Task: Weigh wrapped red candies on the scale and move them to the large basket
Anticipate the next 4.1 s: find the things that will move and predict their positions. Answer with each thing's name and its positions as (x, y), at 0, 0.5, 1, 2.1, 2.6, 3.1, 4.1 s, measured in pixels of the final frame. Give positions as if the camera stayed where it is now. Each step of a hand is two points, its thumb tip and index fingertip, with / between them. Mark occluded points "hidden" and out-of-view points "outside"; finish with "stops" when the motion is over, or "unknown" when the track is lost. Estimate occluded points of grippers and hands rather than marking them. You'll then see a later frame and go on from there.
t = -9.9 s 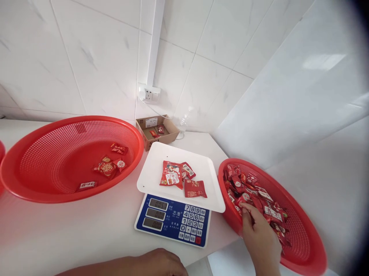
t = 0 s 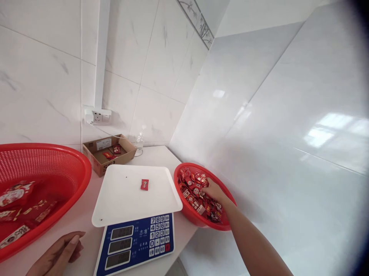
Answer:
large bright red candy packet: (203, 181) (211, 176) (186, 167) (145, 199) stops
small orange-red wrapped candy: hidden hidden hidden hidden hidden (194, 188) (156, 194)
right hand: (202, 190)/(201, 180) (204, 181)/(204, 178) (180, 176)/(181, 168) (202, 186)/(202, 180) (207, 202)/(205, 196) (191, 183)/(190, 175) (156, 176)/(153, 171)

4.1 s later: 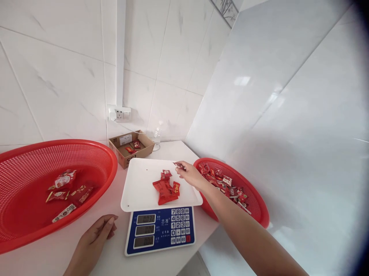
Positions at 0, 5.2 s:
dark red wrapped candy: (180, 166) (175, 177)
right hand: (175, 169)/(172, 164) (233, 208)/(226, 198)

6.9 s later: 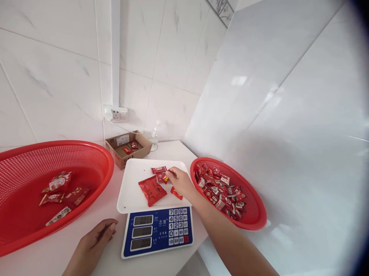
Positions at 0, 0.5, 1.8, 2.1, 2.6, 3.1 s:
red candy with yellow lettering: (168, 176) (165, 181) (166, 185) stops
right hand: (166, 172)/(164, 178) (174, 191)/(167, 176) (216, 201)/(215, 201) (216, 200)/(215, 201) stops

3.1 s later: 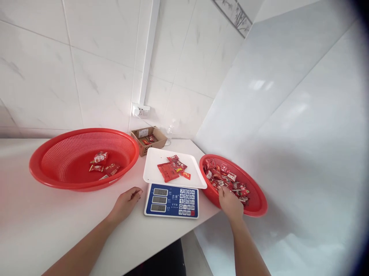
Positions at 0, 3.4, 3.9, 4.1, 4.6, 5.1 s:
dark red wrapped candy: (181, 166) (181, 166) (181, 166) (181, 166) (175, 165) (173, 163)

